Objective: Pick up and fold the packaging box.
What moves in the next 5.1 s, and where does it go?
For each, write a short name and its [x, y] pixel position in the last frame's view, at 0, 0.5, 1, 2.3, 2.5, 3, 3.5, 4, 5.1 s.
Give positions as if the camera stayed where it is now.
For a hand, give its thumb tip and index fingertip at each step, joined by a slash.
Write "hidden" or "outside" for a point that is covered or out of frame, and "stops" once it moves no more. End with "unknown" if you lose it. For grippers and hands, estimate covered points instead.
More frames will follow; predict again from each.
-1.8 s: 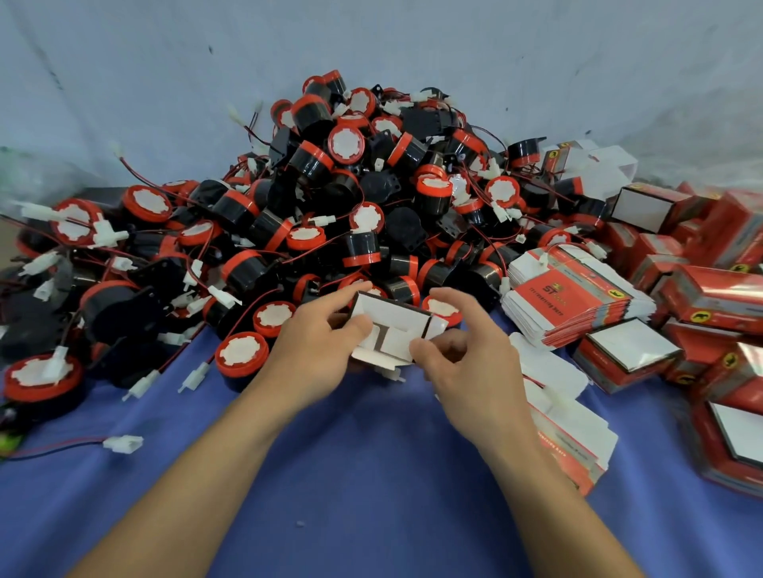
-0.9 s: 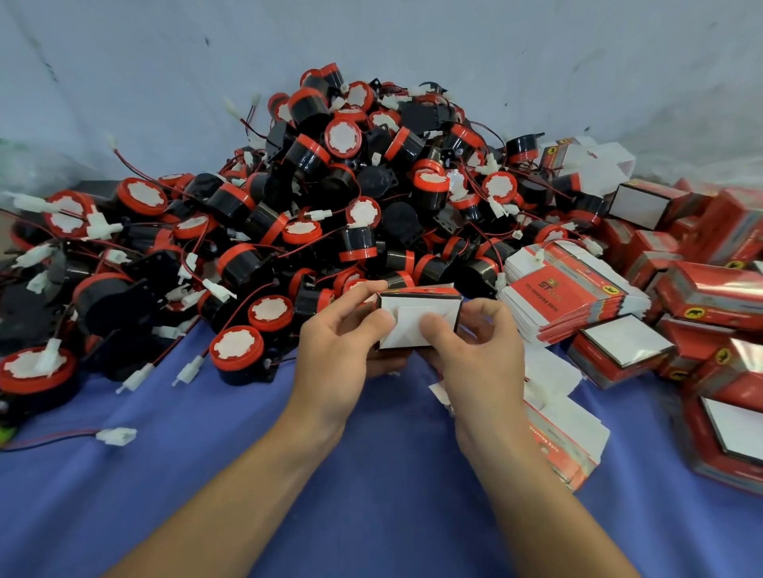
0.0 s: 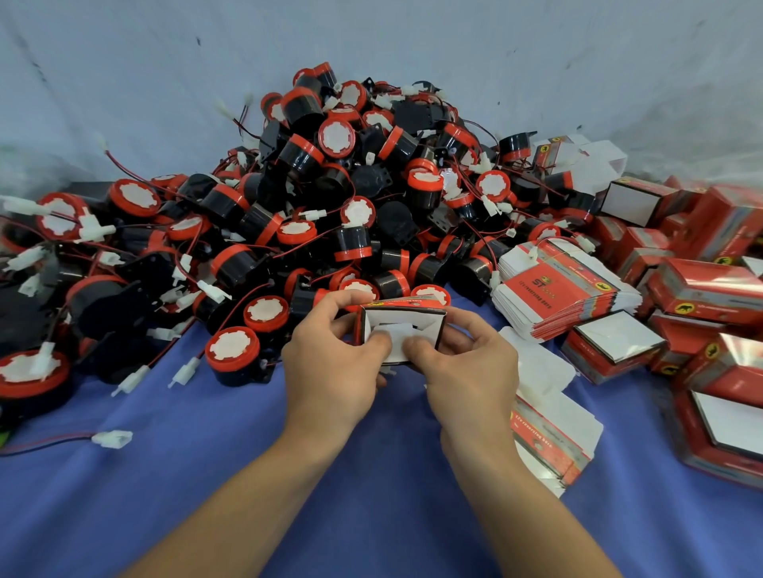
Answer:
red and white packaging box: [401, 330] [397, 318] [396, 321] [418, 346] [413, 352] [411, 335] [407, 346] [399, 357] [403, 351]
left hand: [383, 331]/[376, 297] [372, 331]/[372, 285] [371, 341]/[364, 287] [392, 361]/[412, 303] [412, 369]/[429, 305] [384, 328]/[356, 277] [399, 388]/[423, 334] [393, 362]/[403, 350] [398, 360]/[417, 337]
right hand: [408, 344]/[424, 311] [423, 332]/[427, 305] [416, 358]/[417, 305] [419, 331]/[407, 312] [417, 339]/[403, 296] [430, 329]/[406, 304] [398, 316]/[383, 313] [396, 315]/[380, 351] [417, 346]/[386, 324]

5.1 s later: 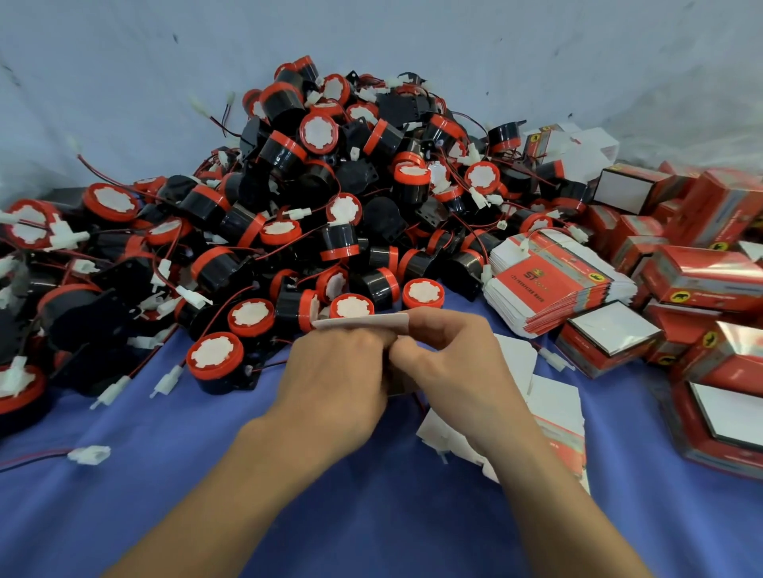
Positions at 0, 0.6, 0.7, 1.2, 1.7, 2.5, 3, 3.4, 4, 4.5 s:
red and white packaging box: [391, 352] [397, 350] [396, 353] [395, 353] [391, 354] [385, 361] [378, 347] [455, 300] [439, 308] [401, 327]
left hand: [388, 360]/[406, 336] [400, 363]/[392, 374] [396, 365]/[388, 374] [383, 355]/[396, 350] [374, 354]/[366, 355] [365, 321]/[392, 325] [394, 409]/[389, 397] [428, 331]/[443, 310] [417, 296]/[432, 285] [391, 333]/[383, 275]
right hand: [404, 346]/[372, 324] [408, 358]/[392, 321] [406, 356]/[388, 332] [408, 355]/[392, 338] [401, 363]/[382, 344] [408, 363]/[393, 347] [413, 369]/[411, 370] [449, 349]/[441, 354] [401, 346]/[397, 338] [414, 350]/[408, 349]

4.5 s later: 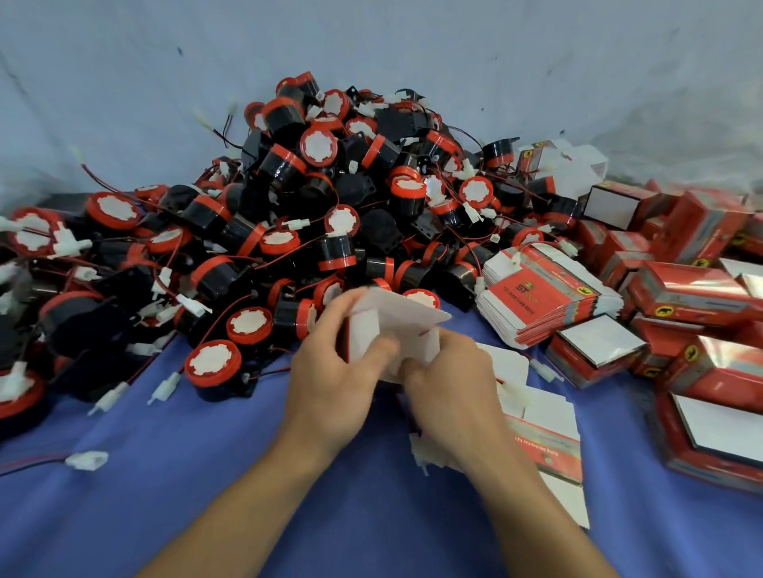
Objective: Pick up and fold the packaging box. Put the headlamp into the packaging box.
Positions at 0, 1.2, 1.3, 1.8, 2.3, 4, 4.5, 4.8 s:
red and white packaging box: [396, 337] [373, 364] [374, 360] [373, 356] [395, 355] [379, 348] [390, 353] [389, 358]
red and black headlamp: [421, 299] [386, 347] [379, 343] [369, 369] [374, 359] [361, 365] [374, 364] [375, 365]
left hand: [386, 343]/[379, 287] [344, 329]/[388, 324] [347, 337]/[387, 346] [343, 343]/[384, 352] [383, 350]/[380, 327] [393, 359]/[389, 337] [382, 362]/[389, 324] [380, 362]/[385, 324]
right hand: [408, 359]/[402, 358] [408, 356]/[373, 314] [399, 353]/[369, 316] [385, 361]/[356, 344] [475, 286]/[463, 294] [370, 363]/[353, 357] [416, 426]/[413, 405] [412, 366]/[416, 389]

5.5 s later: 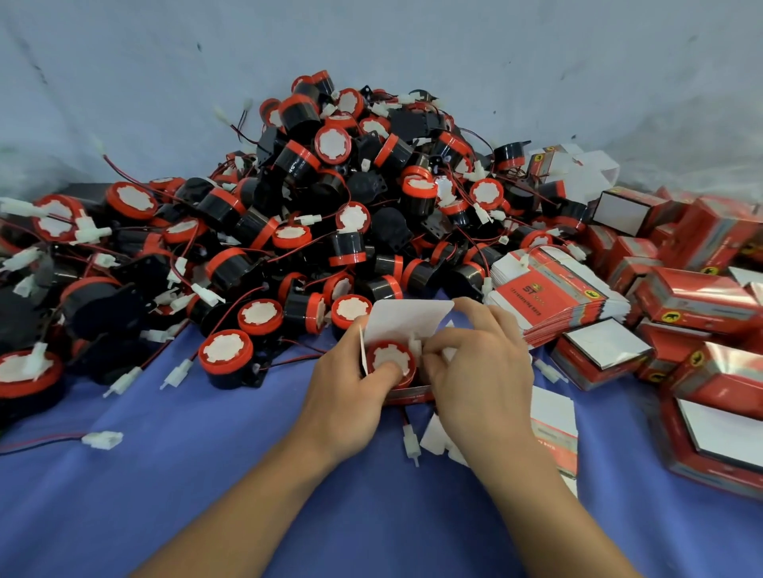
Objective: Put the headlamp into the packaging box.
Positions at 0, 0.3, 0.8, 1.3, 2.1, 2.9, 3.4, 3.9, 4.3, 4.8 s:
red and white packaging box: [403, 352] [403, 353] [406, 356] [404, 356] [408, 377] [404, 379] [402, 383] stops
left hand: [393, 363]/[404, 321] [392, 365]/[401, 318] [396, 362]/[405, 317] [380, 341]/[410, 314] [381, 357]/[405, 346] [397, 387]/[415, 343] [389, 363]/[408, 349] [382, 376]/[408, 353] [384, 381]/[404, 330] [403, 381]/[406, 346]
right hand: [434, 356]/[425, 358] [437, 349]/[416, 339] [406, 354]/[410, 325] [418, 340]/[405, 324] [431, 359]/[406, 330] [412, 409]/[411, 365] [415, 387]/[410, 360] [411, 403]/[410, 368] [409, 405]/[425, 378] [405, 382]/[421, 381]

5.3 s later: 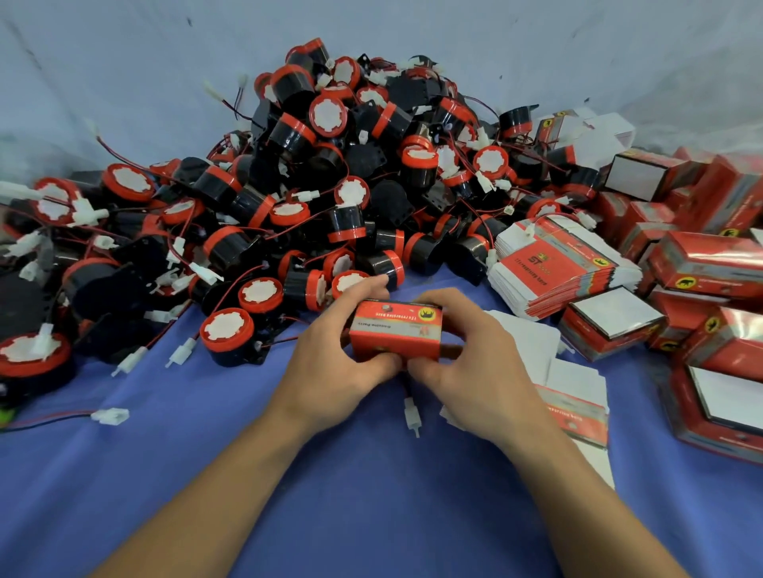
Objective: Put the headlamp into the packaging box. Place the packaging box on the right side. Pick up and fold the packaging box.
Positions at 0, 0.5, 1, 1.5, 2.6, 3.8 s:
red and white packaging box: [397, 330] [400, 328] [548, 311] [712, 182] stops
red and white packaging box: [552, 403] [552, 403] [552, 403] [523, 399] [407, 278] [434, 310]
left hand: [397, 362]/[394, 283] [401, 364]/[395, 300] [575, 317]/[555, 283] [517, 360]/[514, 314] [358, 283]/[390, 276] [389, 306]/[395, 306]
right hand: [412, 362]/[413, 309] [406, 366]/[408, 316] [554, 340]/[555, 324] [555, 314]/[547, 286] [443, 294]/[442, 300] [385, 344]/[403, 331]

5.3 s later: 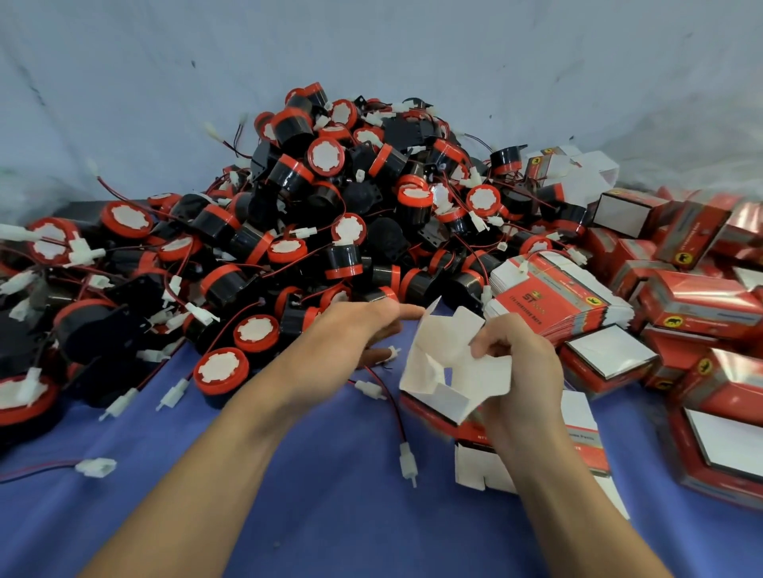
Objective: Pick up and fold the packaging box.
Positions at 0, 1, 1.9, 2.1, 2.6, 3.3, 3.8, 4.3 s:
red and white packaging box: [453, 367] [426, 354] [422, 349] [417, 349] [430, 369] [420, 370] [433, 346] [443, 326]
left hand: [409, 310]/[433, 314] [420, 356]/[403, 300] [388, 319]/[387, 365] [404, 338]/[416, 321] [406, 351]/[437, 345] [396, 332]/[413, 315] [375, 306]/[388, 280] [381, 330]/[380, 295]
right hand: [471, 347]/[479, 359] [429, 345]/[421, 326] [447, 332]/[439, 319] [437, 332]/[429, 313] [446, 334]/[434, 332] [435, 329]/[430, 335] [434, 370]/[442, 326] [454, 374]/[460, 342]

